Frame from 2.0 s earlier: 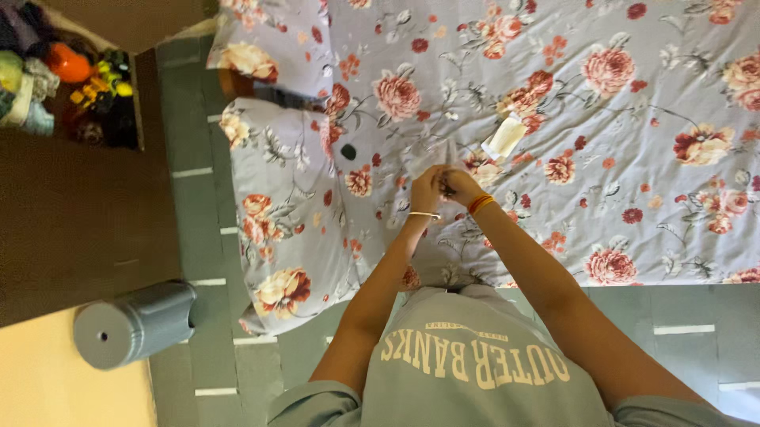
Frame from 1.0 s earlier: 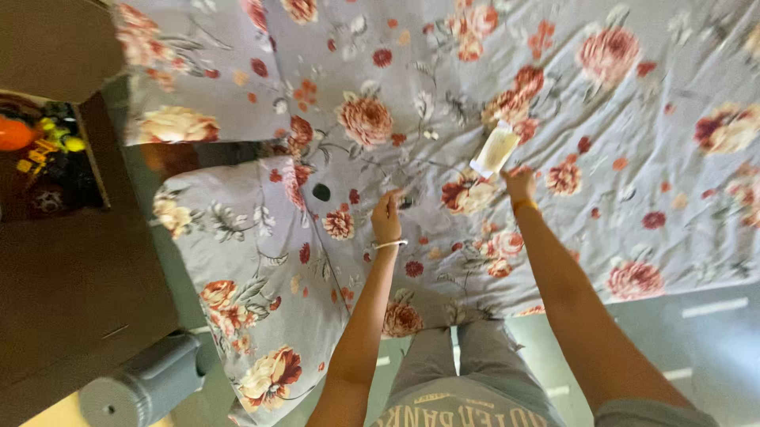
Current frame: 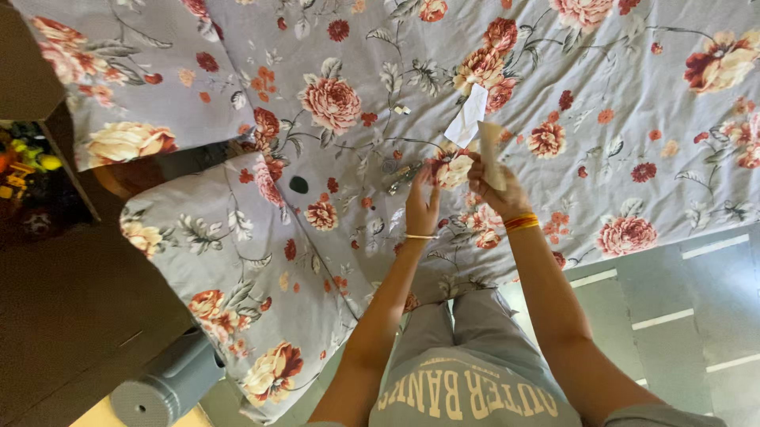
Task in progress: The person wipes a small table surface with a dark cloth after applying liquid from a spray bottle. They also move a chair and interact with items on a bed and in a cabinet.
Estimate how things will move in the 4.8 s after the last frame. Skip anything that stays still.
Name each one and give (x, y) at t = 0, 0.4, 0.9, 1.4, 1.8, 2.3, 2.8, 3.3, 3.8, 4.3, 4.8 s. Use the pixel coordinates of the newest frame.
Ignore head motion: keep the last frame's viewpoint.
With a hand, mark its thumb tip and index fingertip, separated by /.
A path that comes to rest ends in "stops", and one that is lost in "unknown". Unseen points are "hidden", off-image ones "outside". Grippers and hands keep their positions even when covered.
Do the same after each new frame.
yellowish lined paper sheet: (492, 154) (448, 161) (441, 219) (442, 252) (428, 247) (459, 262) (517, 253) (496, 214) (475, 214) (470, 264) (441, 243)
left hand: (437, 186)/(426, 169) (428, 171)/(426, 163) (404, 211)/(409, 202) (419, 229)/(411, 202) (362, 190)/(371, 176) (367, 185)/(375, 176) (429, 266)/(431, 228) (397, 200)/(398, 205) (391, 204)/(390, 210) (472, 239)/(462, 203) (420, 219)/(408, 200)
right hand: (486, 155)/(470, 154) (465, 184)/(465, 175) (502, 224)/(504, 223) (487, 295)/(508, 289) (466, 347)/(468, 337) (558, 262)/(567, 252) (634, 174)/(653, 165) (614, 189)/(626, 178) (579, 191)/(591, 181) (467, 204)/(467, 191) (479, 246)/(470, 217)

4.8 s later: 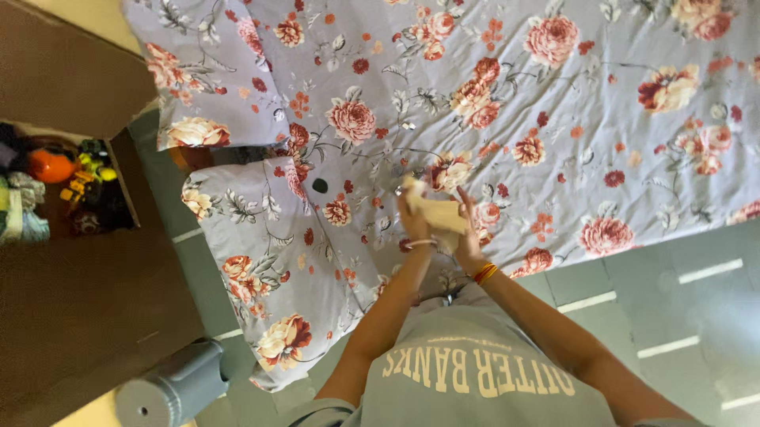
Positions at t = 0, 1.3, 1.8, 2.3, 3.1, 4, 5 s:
yellowish lined paper sheet: (436, 213) hidden (384, 32) (434, 115) (437, 219) (443, 212) (467, 201)
white paper slip: hidden outside outside (340, 83) (374, 289) (387, 297) hidden
left hand: (420, 200)/(410, 184) (358, 142)/(357, 118) (353, 140)/(353, 116) (406, 132)/(409, 128) (390, 184)/(386, 162) (390, 196)/(385, 172) (457, 201)/(458, 182)
right hand: (465, 207)/(459, 191) outside (379, 38)/(375, 32) (424, 113)/(420, 110) (428, 223)/(415, 197) (428, 212)/(429, 196) (479, 179)/(459, 172)

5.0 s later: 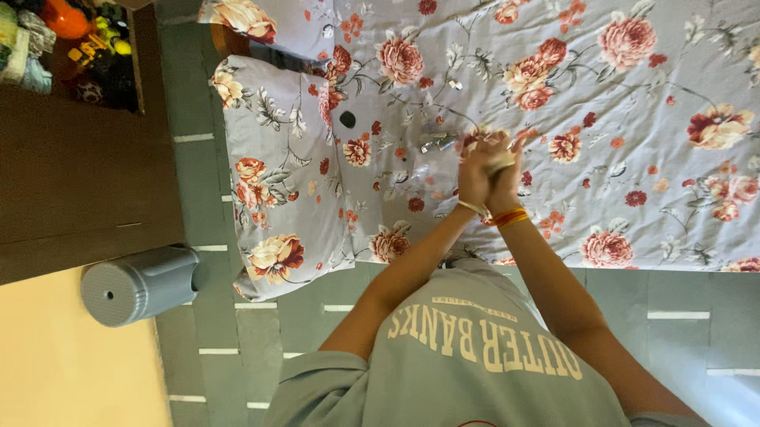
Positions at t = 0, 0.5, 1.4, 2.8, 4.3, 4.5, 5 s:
clear plastic bag of small items: (431, 148) (431, 148) (445, 180) (393, 180) (362, 156) (376, 158) (390, 163)
yellowish lined paper sheet: (500, 161) (492, 189) (464, 183) hidden hidden hidden hidden
small round bluish-grey disc: (430, 128) (430, 128) (430, 128) (430, 128) (430, 128) (430, 128) (443, 146)
left hand: (490, 158)/(498, 139) (459, 205)/(459, 168) (446, 161)/(445, 159) (376, 169)/(375, 169) (356, 152)/(357, 153) (361, 151)/(360, 151) (378, 154)/(379, 156)
right hand: (520, 143)/(499, 132) (488, 184)/(484, 181) (460, 175)/(455, 179) (395, 176)/(391, 176) (360, 151)/(356, 145) (374, 142)/(373, 138) (432, 145)/(429, 136)

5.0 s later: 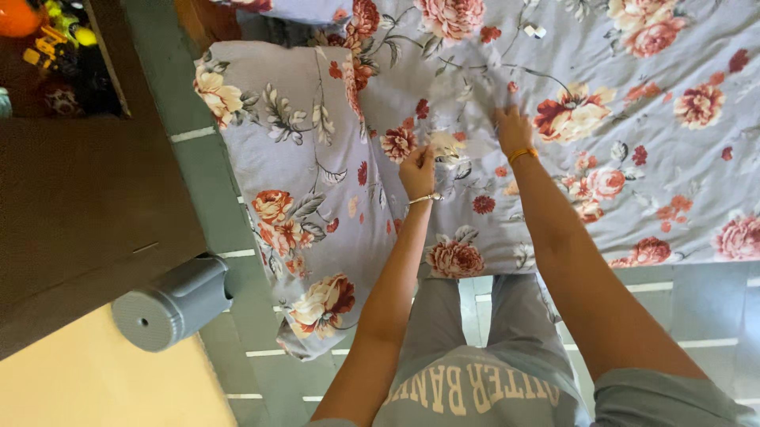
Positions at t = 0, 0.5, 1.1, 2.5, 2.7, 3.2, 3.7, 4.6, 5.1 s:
clear plastic bag of small items: (446, 154) (523, 177) (616, 220) (478, 107) (507, 124) outside outside outside outside
small round bluish-grey disc: (536, 132) (594, 185) hidden hidden hidden hidden hidden hidden hidden
left hand: (432, 147)/(433, 148) (518, 158)/(515, 160) (608, 179)/(603, 177) (461, 108)/(467, 94) (497, 114)/(497, 98) outside outside outside outside
right hand: (498, 120)/(492, 108) (600, 200)/(618, 183) (670, 264)/(686, 247) (523, 78)/(524, 66) (539, 123)/(556, 91) outside outside outside outside

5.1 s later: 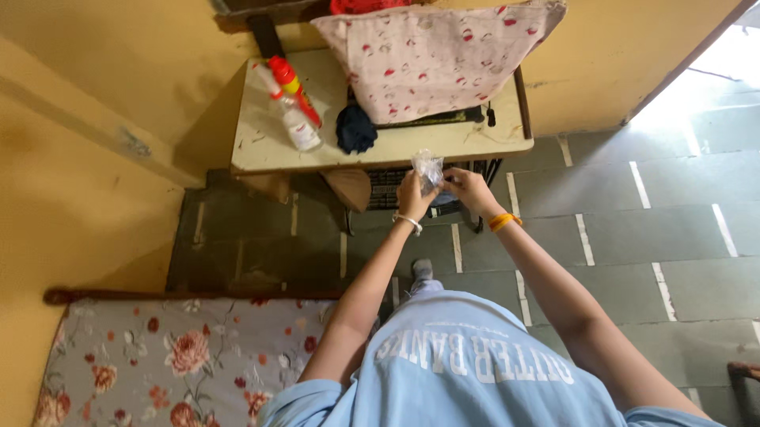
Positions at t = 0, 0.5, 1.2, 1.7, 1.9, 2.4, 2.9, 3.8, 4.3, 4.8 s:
clear plastic bag of small items: (429, 172) (428, 128) (423, 124) (420, 123) (420, 123) (420, 123) hidden hidden hidden hidden
small white clip: hidden hidden hidden hidden hidden (419, 190) outside outside outside hidden
tiny thin metal pin: hidden hidden hidden (485, 135) (454, 130) (415, 207) outside outside outside hidden
left hand: (441, 184)/(421, 164) (437, 130)/(417, 107) (448, 129)/(408, 122) (478, 151)/(461, 139) (458, 133)/(448, 126) (422, 209)/(407, 205) outside outside outside unknown
right hand: (442, 184)/(446, 175) (434, 125)/(440, 118) (522, 133)/(521, 123) (492, 135)/(490, 133) (460, 130)/(455, 129) (419, 203)/(414, 210) outside outside unknown

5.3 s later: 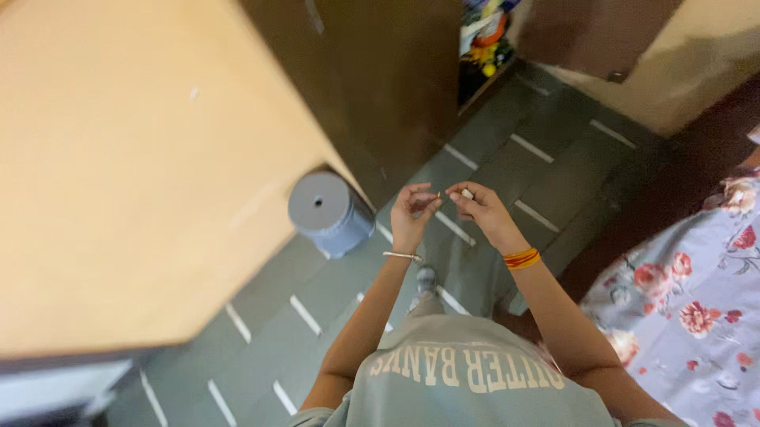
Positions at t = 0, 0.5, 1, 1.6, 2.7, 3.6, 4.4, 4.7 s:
small white clip: (468, 193) (541, 41) outside outside outside outside outside outside
tiny thin metal pin: (441, 195) (516, 37) outside hidden hidden hidden hidden hidden
brown cabinet door with metal handle: (386, 77) (386, 77) (386, 77) (386, 77) (386, 77) (386, 77) (370, 104) (373, 144)
left hand: (438, 204)/(428, 189) (513, 41)/(504, 22) outside outside outside outside outside (555, 23)/(547, 36)
right hand: (456, 197)/(450, 198) (521, 40)/(520, 40) outside outside outside outside outside outside

